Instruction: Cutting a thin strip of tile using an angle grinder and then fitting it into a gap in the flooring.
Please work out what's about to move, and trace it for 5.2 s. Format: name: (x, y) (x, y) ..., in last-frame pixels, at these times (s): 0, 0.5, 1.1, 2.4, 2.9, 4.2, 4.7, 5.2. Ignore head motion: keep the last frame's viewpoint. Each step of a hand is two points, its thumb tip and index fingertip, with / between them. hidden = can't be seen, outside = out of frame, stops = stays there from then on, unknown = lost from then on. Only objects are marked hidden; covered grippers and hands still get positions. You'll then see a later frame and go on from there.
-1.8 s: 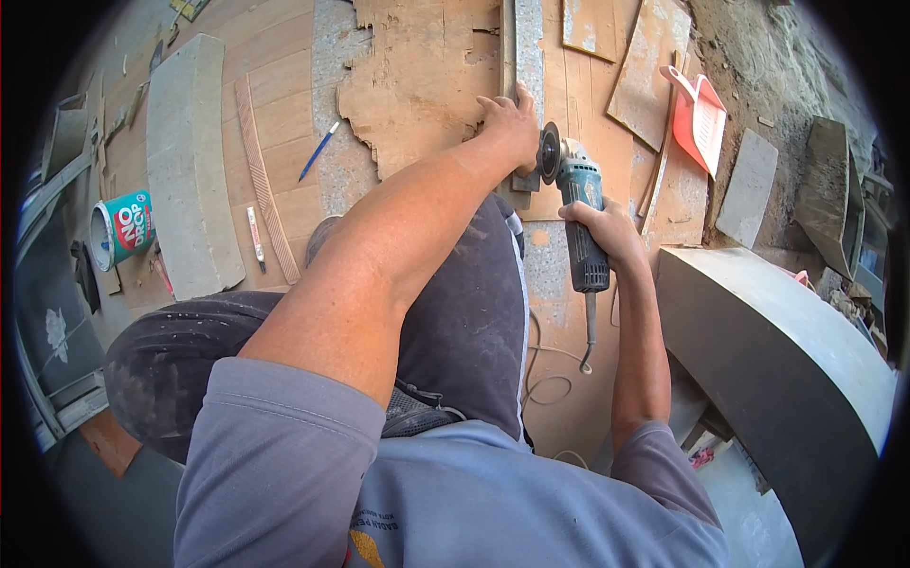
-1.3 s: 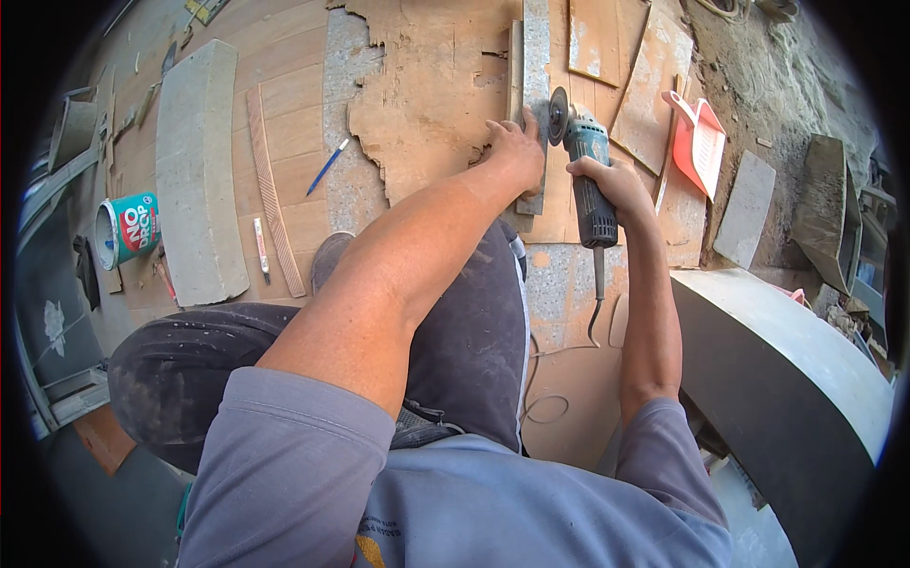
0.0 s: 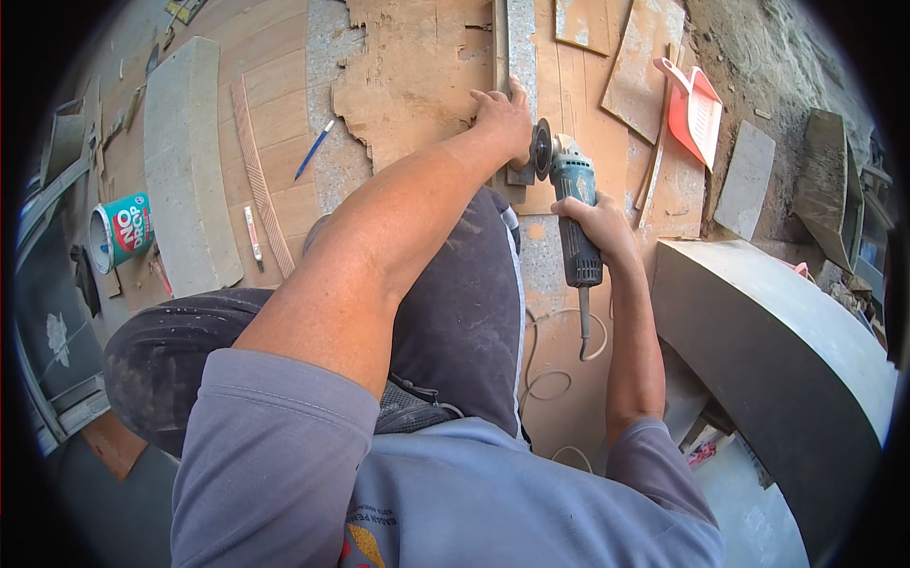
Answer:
teal angle grinder: (573, 192) (572, 242) (570, 247) (578, 120) (579, 94) (574, 210) (580, 227) (584, 99)
right hand: (560, 204)/(572, 210) (563, 261)/(579, 262) (558, 265)/(573, 265) (565, 132)/(572, 145) (568, 104)/(577, 118) (562, 226)/(573, 231) (569, 244)/(581, 245) (571, 111)/(581, 126)

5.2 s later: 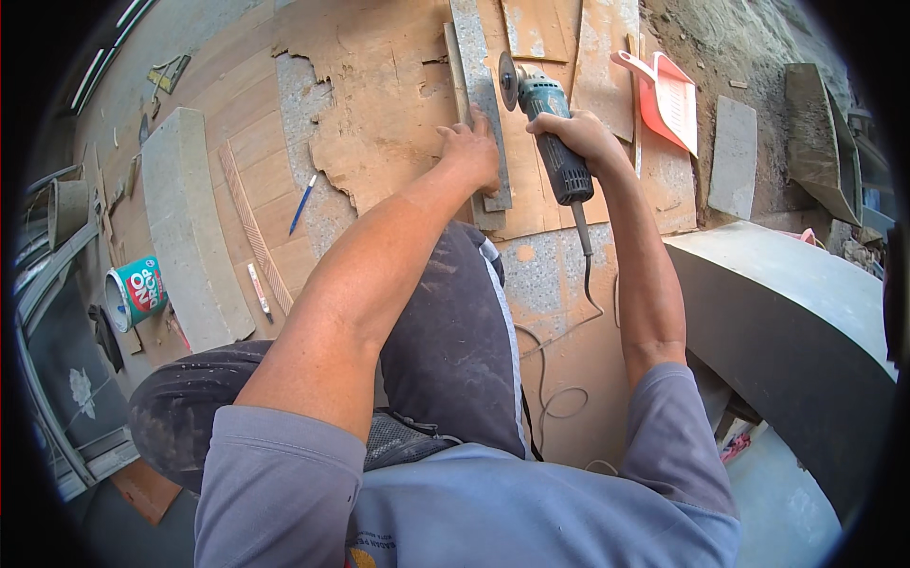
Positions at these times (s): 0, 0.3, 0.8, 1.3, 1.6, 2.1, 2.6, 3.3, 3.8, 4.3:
teal angle grinder: (546, 112) (538, 102) (540, 119) (543, 149) (537, 116) (538, 113) (540, 135) (544, 180) (550, 216) (551, 236)
right hand: (534, 127)/(550, 139) (525, 117)/(542, 128) (525, 135)/(542, 144) (531, 164)/(545, 176) (521, 130)/(539, 140) (521, 127)/(538, 140) (526, 152)/(541, 160) (531, 195)/(546, 202) (538, 232)/(553, 235) (540, 256)/(557, 253)

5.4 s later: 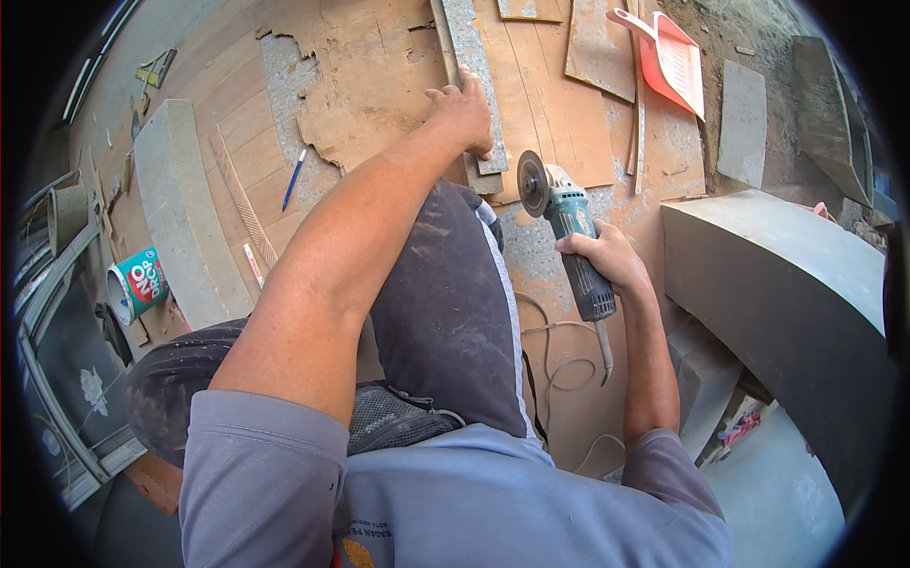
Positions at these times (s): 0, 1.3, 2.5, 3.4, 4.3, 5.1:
teal angle grinder: (570, 222) (545, 148) (530, 66) (543, 140) (560, 208) (552, 181)
right hand: (565, 243)/(574, 243) (533, 166)/(548, 172) (517, 78)/(535, 90) (530, 156)/(547, 166) (552, 229)/(570, 231) (543, 200)/(557, 205)

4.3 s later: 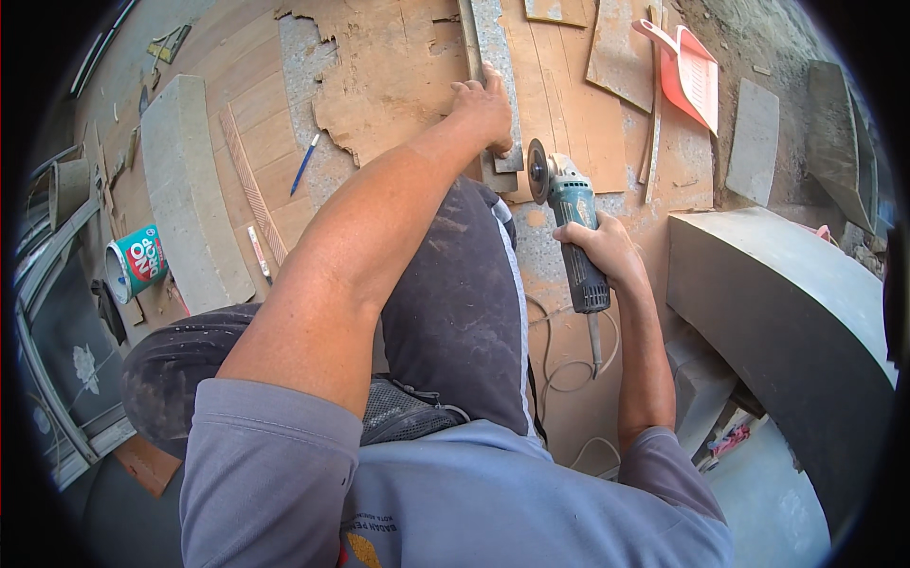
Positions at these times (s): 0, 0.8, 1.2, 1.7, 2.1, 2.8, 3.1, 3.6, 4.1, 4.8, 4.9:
teal angle grinder: (573, 212) (568, 184) (565, 145) (559, 96) (553, 72) (556, 85) (558, 104) (563, 151) (567, 188) (566, 176) (563, 165)
right hand: (565, 232)/(580, 235) (558, 203)/(570, 208) (554, 160)/(567, 169) (544, 110)/(558, 122) (538, 85)/(554, 99) (541, 97)/(558, 110) (543, 117)/(560, 130) (549, 162)/(563, 173) (556, 206)/(569, 211) (554, 193)/(569, 198) (553, 182)/(568, 190)

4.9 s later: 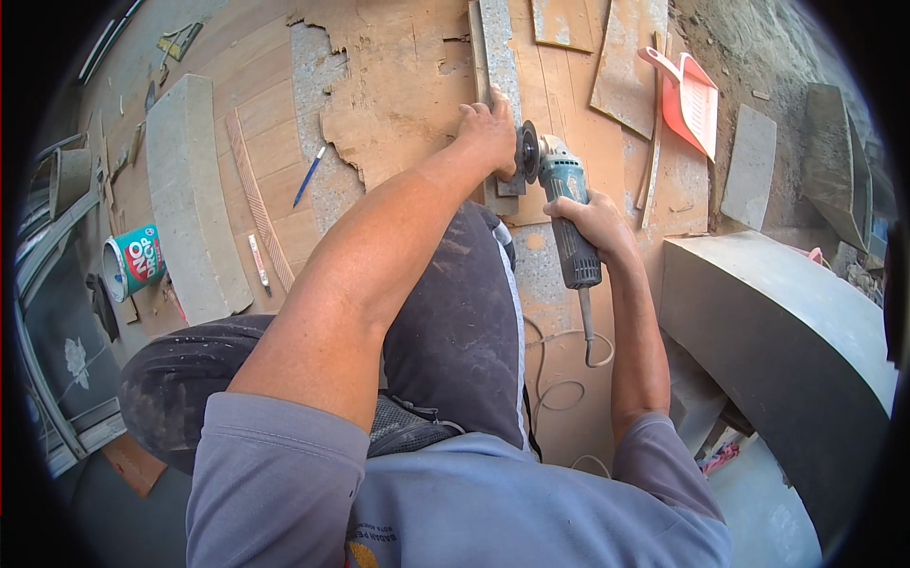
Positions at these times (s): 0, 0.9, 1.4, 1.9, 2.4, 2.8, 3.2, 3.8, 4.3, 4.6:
teal angle grinder: (564, 190) (559, 98) (562, 101) (564, 150) (567, 208) (571, 245) (569, 237) (567, 178) (562, 109) (561, 92)
right hand: (554, 207)/(568, 215) (547, 111)/(560, 124) (547, 113)/(562, 126) (551, 163)/(564, 175) (555, 224)/(568, 229) (561, 263)/(577, 266) (559, 255)/(573, 258) (554, 193)/(567, 201) (548, 121)/(560, 133) (547, 103)/(559, 116)

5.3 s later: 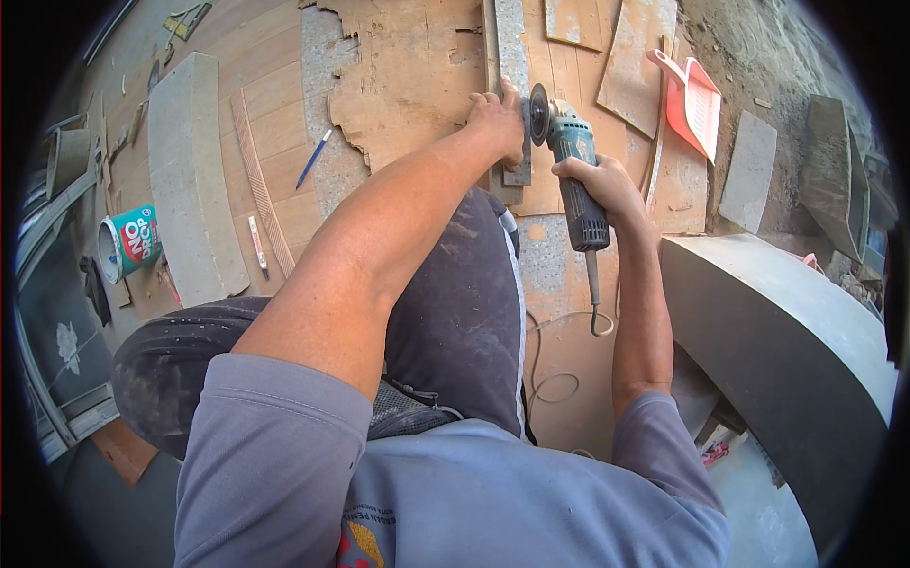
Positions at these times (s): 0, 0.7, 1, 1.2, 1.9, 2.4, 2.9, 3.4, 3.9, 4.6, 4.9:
teal angle grinder: (573, 155) (575, 251) (619, 240) (655, 231) (673, 204) (673, 208) (600, 212) (594, 215) (592, 214) (604, 215) (604, 215)
left hand: (508, 166)/(507, 106) (508, 163)/(507, 101) (511, 154)/(503, 93) (615, 243)/(556, 223) (649, 286)/(637, 260) (640, 295)/(633, 263) (576, 241)/(592, 185) (332, 273)/(344, 166) (321, 280)/(329, 190) (299, 293)/(313, 194) (316, 326)/(331, 230)
right hand: (561, 167)/(570, 178) (567, 273)/(579, 270) (602, 260)/(607, 254) (648, 238)/(642, 235) (675, 206)/(656, 198) (649, 200)/(648, 203) (584, 222)/(590, 219) (578, 220)/(585, 219) (573, 223)/(589, 223) (521, 146)/(546, 153) (502, 129)/(531, 138)

